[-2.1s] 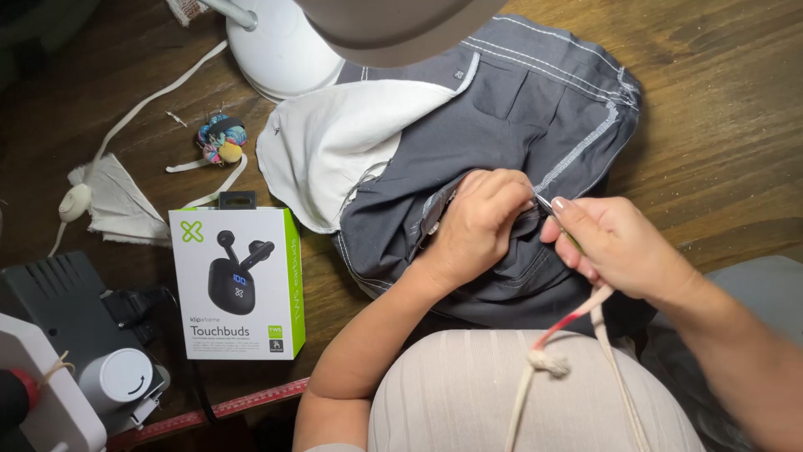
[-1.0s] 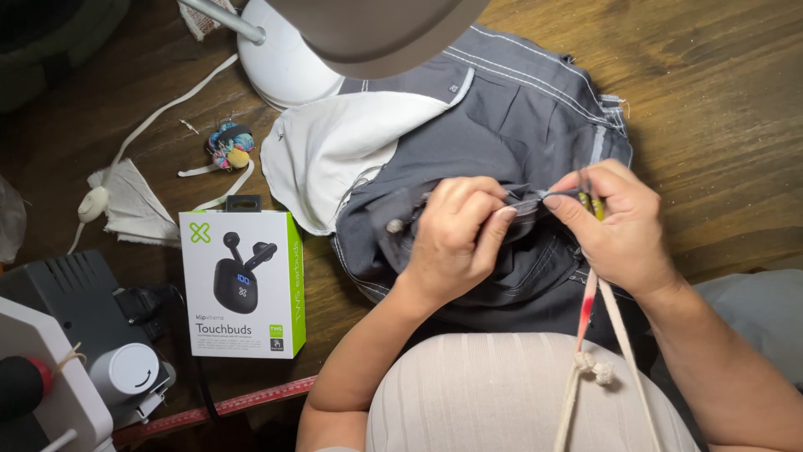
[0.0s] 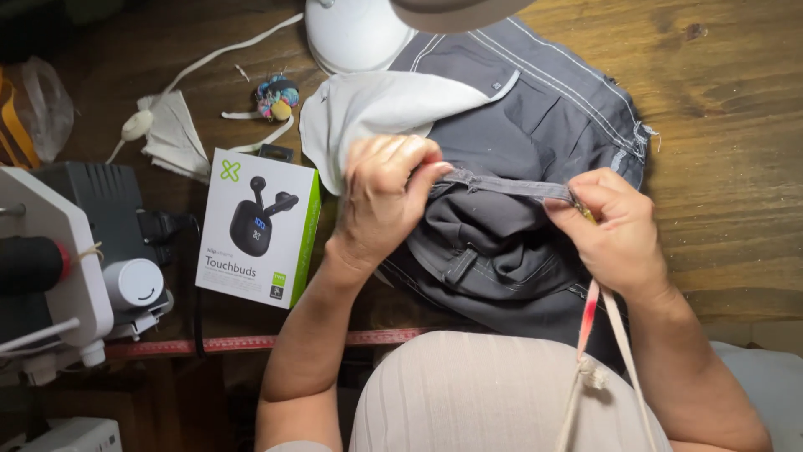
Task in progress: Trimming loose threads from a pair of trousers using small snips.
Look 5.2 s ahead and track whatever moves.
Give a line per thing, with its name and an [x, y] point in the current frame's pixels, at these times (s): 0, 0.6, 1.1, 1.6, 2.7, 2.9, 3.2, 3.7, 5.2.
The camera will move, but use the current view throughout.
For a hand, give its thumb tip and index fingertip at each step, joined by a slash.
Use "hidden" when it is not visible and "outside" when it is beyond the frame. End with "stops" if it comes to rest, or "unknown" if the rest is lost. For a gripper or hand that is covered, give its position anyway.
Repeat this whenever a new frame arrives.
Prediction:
gray trousers with white stitching: [496, 176] [470, 178] [471, 235] [482, 271] [386, 375] [540, 313] [492, 223] [467, 214] [430, 242]
small yellow-green thread snips: [583, 210] [533, 226] [613, 232] [705, 258] [599, 411] [670, 382] [698, 263] [597, 199] hidden
left hand: [452, 168]/[431, 168] [506, 274]/[439, 220] [382, 308]/[387, 283] [475, 104]/[464, 74] unknown
right hand: [549, 200]/[553, 207] [497, 236]/[508, 223] [578, 255]/[573, 232] [669, 258]/[671, 261] outside/[565, 430] [632, 433]/[607, 412] [664, 241]/[663, 245] [575, 202]/[577, 175] [621, 250]/[617, 252]

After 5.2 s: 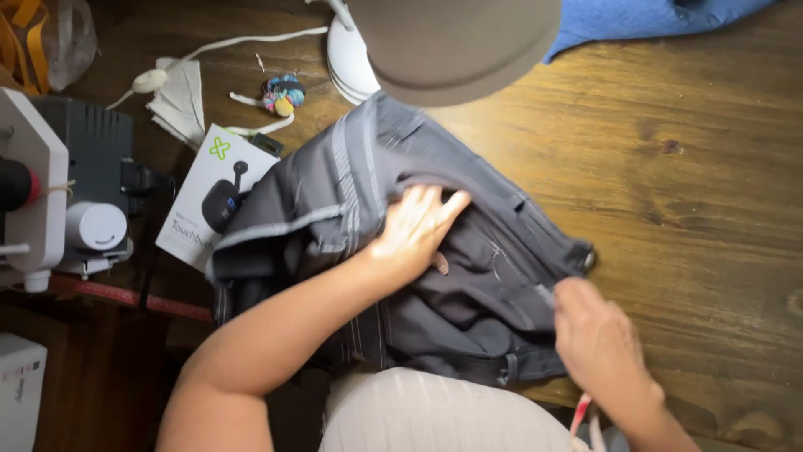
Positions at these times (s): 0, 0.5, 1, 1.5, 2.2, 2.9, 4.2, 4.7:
gray trousers with white stitching: [395, 251] [451, 242] [439, 230] [421, 231] [422, 238] [422, 233] [423, 229] [418, 234]
small yellow-green thread snips: hidden [648, 317] [593, 325] [610, 334] [582, 350] [553, 365] [584, 287] [553, 291]
left hand: [441, 275]/[459, 202] [540, 270]/[561, 278] [523, 311]/[507, 227] [504, 254]/[504, 257] [512, 266]/[514, 269] [520, 271]/[492, 282] [524, 269]/[498, 281] [523, 270]/[501, 283]
right hand: [562, 308]/[559, 309] [619, 280]/[600, 276] [604, 274]/[588, 269] [564, 320]/[582, 314] [535, 281]/[538, 283] [534, 359]/[510, 368] [586, 293]/[573, 290] [547, 299]/[548, 324]

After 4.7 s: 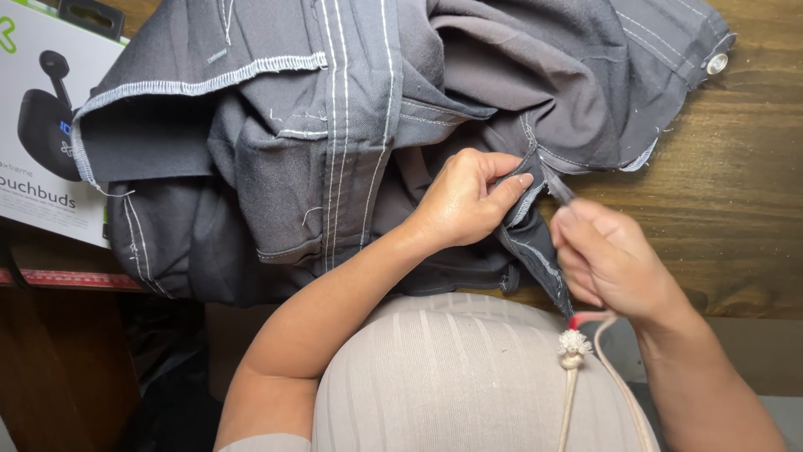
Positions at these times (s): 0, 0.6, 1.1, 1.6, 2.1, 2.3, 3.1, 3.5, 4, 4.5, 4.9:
gray trousers with white stitching: [376, 144] [377, 137] [383, 128] [382, 122] [379, 128] [385, 124] [386, 128] [398, 126] stops
small yellow-green thread snips: [567, 201] [622, 160] [603, 127] [634, 192] [611, 155] [601, 232] [571, 222] [576, 222] [576, 231] stops
left hand: [528, 178]/[499, 200] [540, 191]/[507, 199] [541, 191]/[537, 188] [533, 183]/[537, 180] [531, 191]/[536, 183] [532, 188]/[537, 185] [532, 187]/[531, 188] [535, 187]/[511, 195] [533, 185]/[533, 184] stops
right hand: [560, 213]/[560, 244] [582, 158]/[591, 162] [556, 138]/[568, 147] [566, 183]/[588, 143] [575, 153]/[572, 130] [610, 210]/[559, 253] [560, 199]/[557, 248] [552, 197]/[564, 231] [549, 201]/[562, 241] stops

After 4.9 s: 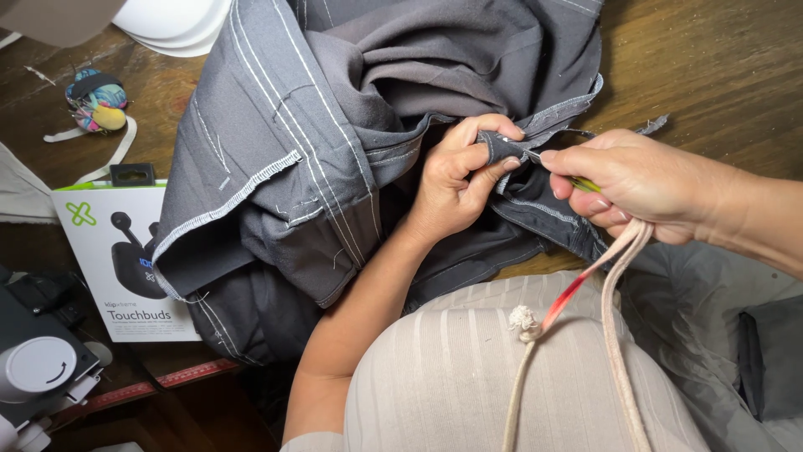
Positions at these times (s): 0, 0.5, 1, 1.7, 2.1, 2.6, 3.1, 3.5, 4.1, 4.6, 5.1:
small yellow-green thread snips: [575, 180] [572, 183] [570, 129] [595, 153] [574, 191] [604, 118] [566, 104] [537, 128] [576, 209] [536, 171] [534, 163]
left hand: [515, 160]/[516, 156] [511, 160]/[518, 158] [507, 161]/[513, 148] [508, 164]/[511, 159] [511, 164]/[494, 179] [521, 169]/[514, 181] [510, 163]/[480, 184] [522, 179]/[523, 169] [509, 171]/[508, 168] [503, 172]/[505, 170] [506, 168]/[499, 171]
right hand: [543, 158]/[564, 196] [534, 159]/[561, 195] [529, 138]/[538, 141] [549, 173]/[550, 167] [534, 183]/[528, 178] [560, 119]/[567, 126] [522, 108]/[535, 113] [494, 146]/[503, 150] [560, 171]/[541, 235] [540, 163]/[543, 223] [536, 157]/[555, 221]

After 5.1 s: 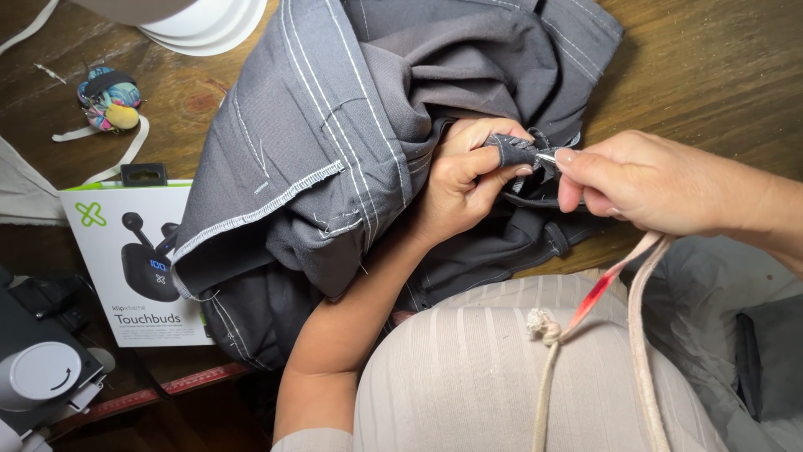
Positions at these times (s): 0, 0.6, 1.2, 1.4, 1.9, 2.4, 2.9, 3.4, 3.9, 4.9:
small yellow-green thread snips: [555, 161] [549, 155] [580, 184] [585, 186] [582, 191] [584, 189] [578, 184] [585, 187] [592, 146] [611, 159]
left hand: [534, 164]/[525, 167] [528, 158]/[518, 166] [527, 163]/[529, 154] [527, 164]/[529, 155] [527, 162]/[531, 150] [531, 161]/[533, 155] [529, 162]/[528, 168] [527, 162]/[534, 145] [529, 163]/[531, 158] [540, 165]/[532, 149]
right hand: [558, 154]/[576, 219] [545, 148]/[565, 197] [546, 158]/[567, 201] [548, 156]/[562, 202] [548, 155]/[556, 208] [553, 154]/[562, 208] [549, 159]/[562, 202] [549, 157]/[561, 207] [540, 155]/[549, 142] [569, 138]/[581, 148]

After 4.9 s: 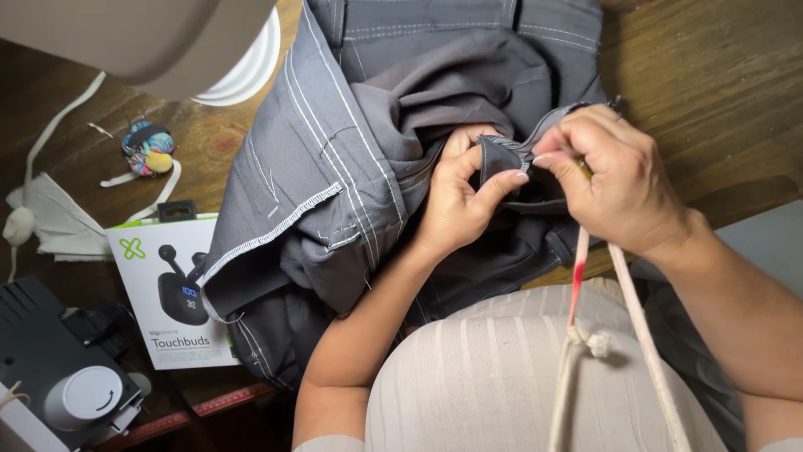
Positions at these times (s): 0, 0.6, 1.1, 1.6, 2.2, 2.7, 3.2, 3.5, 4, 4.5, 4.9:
gray trousers with white stitching: [401, 176] [421, 176] [414, 172] [408, 169] [403, 165] [404, 168] stops
small yellow-green thread snips: [582, 164] [635, 162] [602, 151] [576, 142] [556, 172] [549, 173] [547, 166] [546, 165] [545, 165] [543, 167] [544, 175]
left hand: [521, 175]/[513, 162] [533, 174]/[533, 164] [518, 177]/[514, 169] [522, 184]/[527, 171] [524, 188]/[528, 187] [524, 179]/[529, 184] stops
right hand: [542, 148]/[554, 157] [558, 159]/[574, 110] [553, 85]/[548, 99] [545, 149]/[534, 129] [558, 161]/[583, 214] [550, 169]/[627, 188] [548, 160]/[605, 201] [547, 158]/[598, 203] [550, 160]/[596, 207] [544, 167]/[590, 212] [548, 174]/[587, 219]

